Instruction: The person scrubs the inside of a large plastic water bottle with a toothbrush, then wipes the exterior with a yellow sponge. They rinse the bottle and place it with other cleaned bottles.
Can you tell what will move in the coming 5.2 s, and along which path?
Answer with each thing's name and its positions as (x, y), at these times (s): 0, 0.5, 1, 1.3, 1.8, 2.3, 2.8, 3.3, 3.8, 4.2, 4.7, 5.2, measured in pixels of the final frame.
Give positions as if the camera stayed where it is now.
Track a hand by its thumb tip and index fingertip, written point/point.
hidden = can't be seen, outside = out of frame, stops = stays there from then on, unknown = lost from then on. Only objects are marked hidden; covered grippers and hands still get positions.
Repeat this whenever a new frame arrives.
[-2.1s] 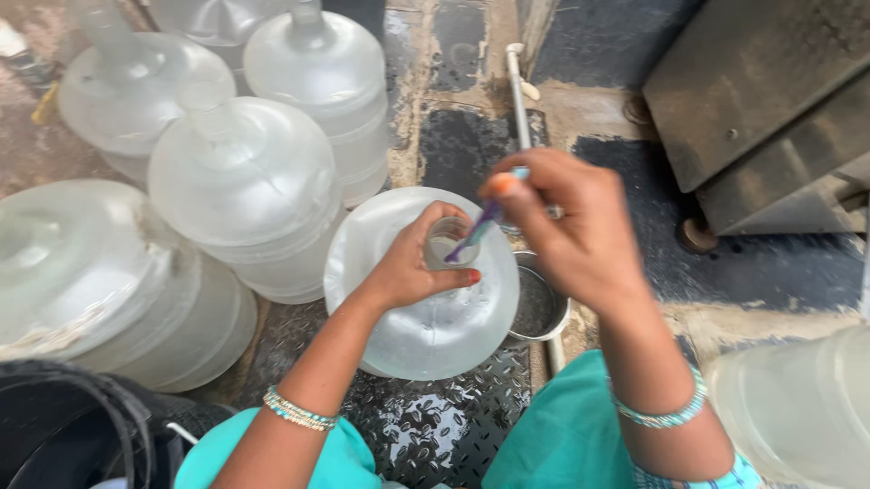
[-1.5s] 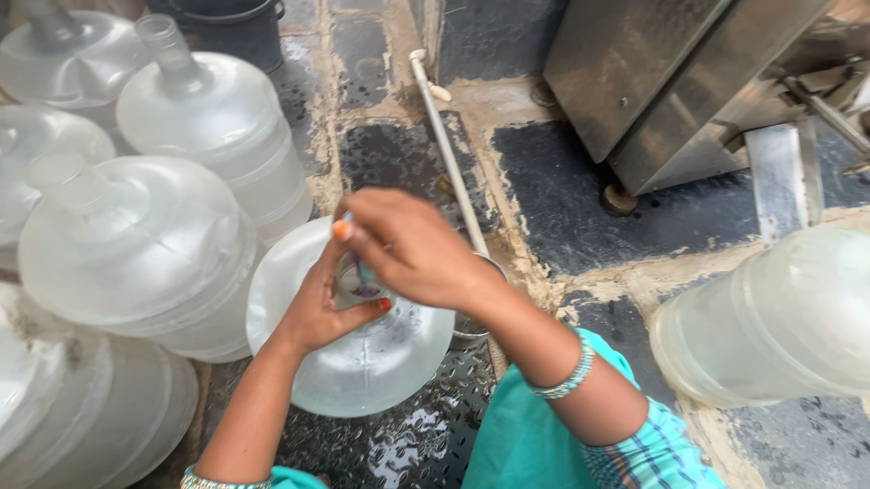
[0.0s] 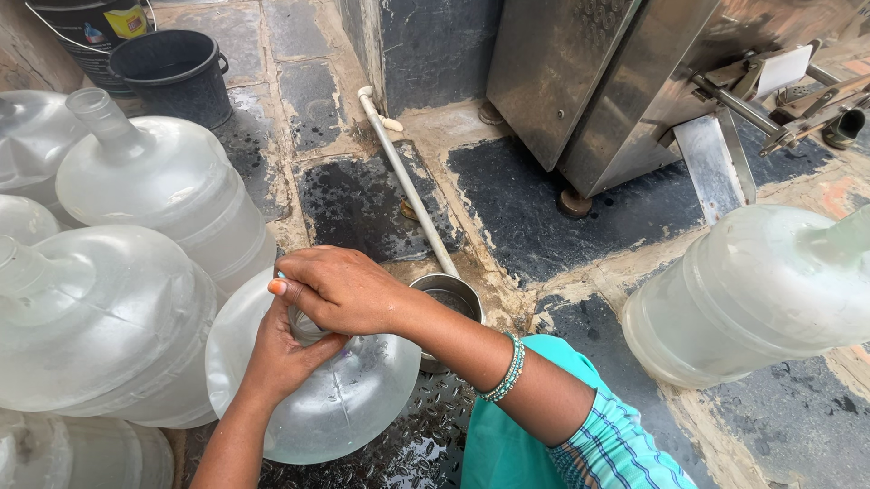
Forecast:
large clear plastic water bottle: (313, 364) (311, 364) (312, 364) (315, 361) (316, 354) (312, 355) (311, 358) (322, 348) (317, 348) (306, 342) (310, 351) (333, 348)
purple and teal toothbrush: hidden hidden hidden (321, 310) (320, 269) (316, 261) (314, 266) (321, 284) (304, 285) (332, 249) (333, 263) (361, 254)
left hand: (347, 335)/(322, 289) (348, 335)/(322, 289) (350, 334)/(326, 294) (355, 335)/(329, 277) (367, 320)/(343, 274) (358, 313)/(331, 264) (359, 316)/(332, 264) (365, 331)/(336, 255) (357, 340)/(340, 270) (354, 318)/(301, 256) (346, 336)/(307, 275) (361, 337)/(335, 271)
right hand: (275, 289)/(300, 294) (271, 291)/(297, 296) (272, 297)/(286, 293) (282, 285)/(296, 281) (304, 225)/(313, 251) (315, 217)/(314, 239) (313, 223)/(316, 245) (304, 252)/(310, 275) (281, 246)/(299, 263) (331, 205)/(338, 225) (338, 228)/(337, 242) (357, 199)/(358, 219)

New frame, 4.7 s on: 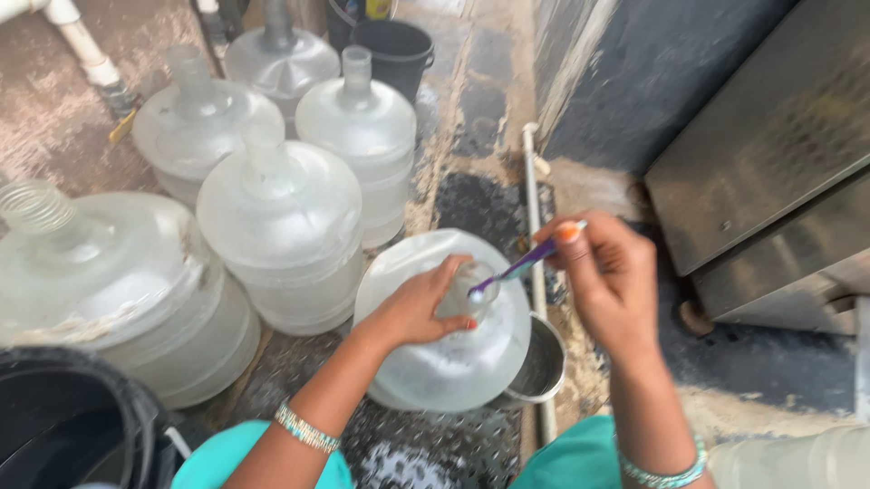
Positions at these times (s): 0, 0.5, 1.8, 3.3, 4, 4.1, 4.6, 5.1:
large clear plastic water bottle: (443, 321) (461, 328) (449, 299) (450, 303) (452, 299) (456, 299) (441, 289) (441, 275)
purple and teal toothbrush: (525, 262) (551, 268) (510, 252) (525, 255) (517, 262) (507, 265) (550, 299) (544, 338)
left hand: (476, 324)/(472, 258) (488, 333)/(495, 267) (489, 314)/(491, 252) (472, 316)/(483, 259) (495, 304)/(482, 255) (492, 308)/(484, 258) (481, 296)/(477, 250) (471, 282)/(469, 245)
right hand: (549, 237)/(533, 247) (584, 222)/(563, 237) (532, 217)/(519, 238) (542, 217)/(531, 237) (528, 229)/(524, 249) (491, 229)/(496, 251) (570, 264)/(569, 260) (509, 338)/(514, 336)

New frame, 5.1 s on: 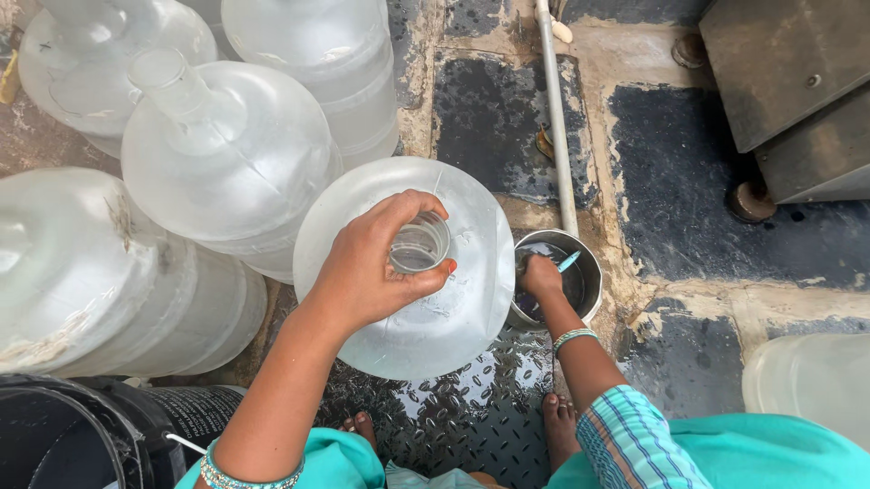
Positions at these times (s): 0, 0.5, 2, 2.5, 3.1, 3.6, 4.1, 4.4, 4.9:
large clear plastic water bottle: (404, 268) (401, 256) (374, 324) (371, 326) (367, 333) (378, 337) (375, 351) (360, 328) (367, 305)
purple and teal toothbrush: (560, 268) hidden (549, 306) stops
yellow sponge: (525, 270) (523, 250) (389, 396) hidden hidden hidden hidden (382, 261) (434, 257)
left hand: (447, 271)/(438, 217) (442, 258)/(431, 204) (428, 279)/(401, 248) (425, 272)/(406, 243) (431, 271)/(414, 237) (438, 268)/(420, 240) (434, 274)/(418, 241) (419, 254)/(396, 228) (402, 245)/(385, 224)
right hand: (520, 270)/(525, 266) (528, 252)/(532, 248) (445, 308)/(442, 283) (428, 312)/(434, 265) (400, 303)/(422, 249) (408, 302)/(425, 253) (412, 316)/(436, 220) (394, 320)/(429, 210) (459, 251)/(475, 200)

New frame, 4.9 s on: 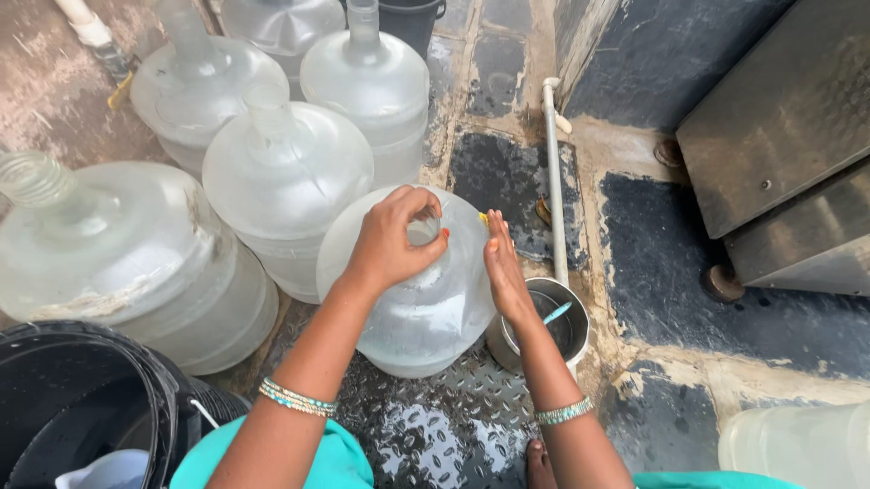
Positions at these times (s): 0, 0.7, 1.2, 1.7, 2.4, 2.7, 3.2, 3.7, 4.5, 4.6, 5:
large clear plastic water bottle: (409, 280) (413, 285) (412, 292) (425, 276) (400, 300) (382, 304) (375, 292) (377, 301) (388, 315) (392, 315) (407, 334)
yellow sponge: (484, 220) (475, 325) (491, 225) (409, 322) (471, 271) (463, 247) (457, 280) (441, 273) (532, 317) (515, 336) hidden
round steel pot: (541, 325) (541, 325) (541, 325) (541, 325) (541, 325) (541, 325) (541, 325) (541, 325) (541, 325) (544, 320) (536, 345)
left hand: (442, 238)/(433, 220) (448, 233)/(438, 218) (449, 261)/(441, 232) (467, 225)/(452, 209) (393, 247)/(382, 241) (383, 277)/(349, 262) (341, 272)/(318, 257) (303, 289)/(295, 275) (332, 275)/(308, 255) (341, 272)/(322, 256) (382, 274)/(366, 263)
right hand: (480, 256)/(493, 224) (431, 365)/(481, 320) (505, 235)/(490, 224) (388, 398)/(424, 322) (491, 300)/(473, 258) (500, 278)/(464, 260) (460, 331)/(455, 280) (466, 313)/(441, 276) (525, 329)/(535, 326) (509, 351)/(526, 341) (541, 380)/(533, 368)

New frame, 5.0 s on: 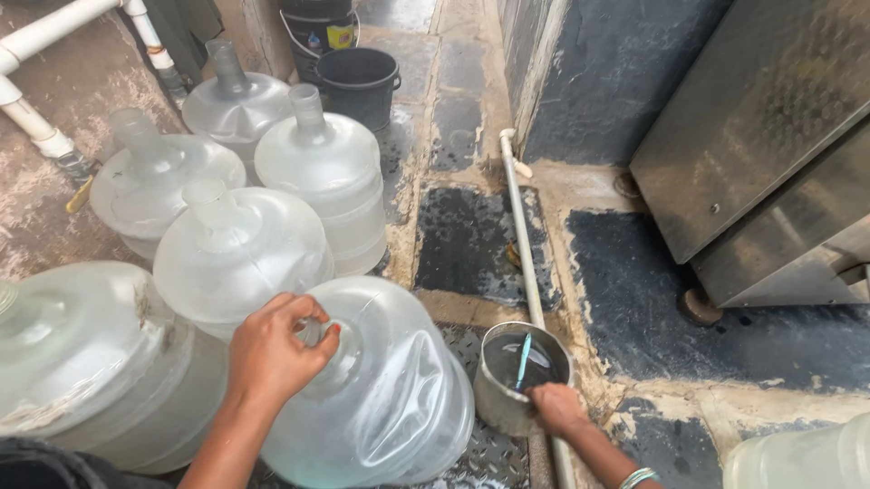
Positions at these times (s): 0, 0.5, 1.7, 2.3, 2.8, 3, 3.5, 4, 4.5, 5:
large clear plastic water bottle: (368, 383) (450, 339) (459, 325) (451, 342) (443, 336) (450, 335) (441, 330) stops
yellow sponge: hidden hidden (527, 323) (504, 330) (536, 347) (549, 354) (557, 360) (528, 325) (531, 337) (554, 372)
round steel pot: (522, 375) (622, 391) (648, 384) stops
left hand: (338, 328)/(323, 319) (408, 288)/(399, 282) (386, 294)/(370, 284) (375, 301)/(364, 290) (365, 302)/(352, 292) (366, 298)/(352, 289) (358, 294)/(344, 289) (352, 287)/(335, 290) (350, 279)/(330, 284) (346, 279)/(326, 284)
right hand: (537, 411)/(528, 398) (607, 420)/(613, 400) (534, 336)/(528, 331) (532, 347)/(517, 316) (587, 358)/(568, 357) (533, 363)/(535, 339) (573, 353)/(553, 355) (522, 360)/(528, 329) (518, 368)/(527, 339) (596, 375)/(551, 360)

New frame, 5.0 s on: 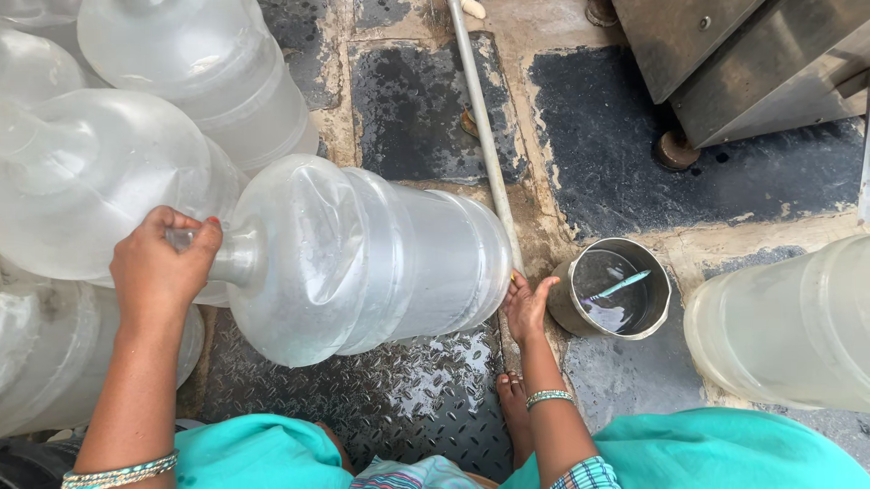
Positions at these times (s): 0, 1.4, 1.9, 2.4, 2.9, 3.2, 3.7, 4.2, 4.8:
large clear plastic water bottle: (362, 261) (362, 261) (366, 251) (363, 246) (363, 252) (356, 251) (355, 246) stops
yellow sponge: (514, 276) (588, 267) (393, 268) (435, 254) (448, 250) (457, 248) (442, 257) (407, 178) (411, 226)
left hand: (219, 227)/(197, 238) (214, 207)/(210, 198) (232, 190)/(210, 195) (249, 227)/(214, 218) (229, 226)/(197, 226) (227, 220)/(192, 225) (227, 213)/(193, 218) (269, 215)/(241, 210) (284, 210)/(258, 206)
right hand: (558, 273)/(511, 263) (590, 270)/(592, 266) (383, 333)/(405, 275) (429, 317)/(452, 262) (556, 272)/(503, 257) (453, 303)/(463, 247) (428, 318)/(457, 259) (421, 242)/(411, 187) (401, 306)/(401, 226)

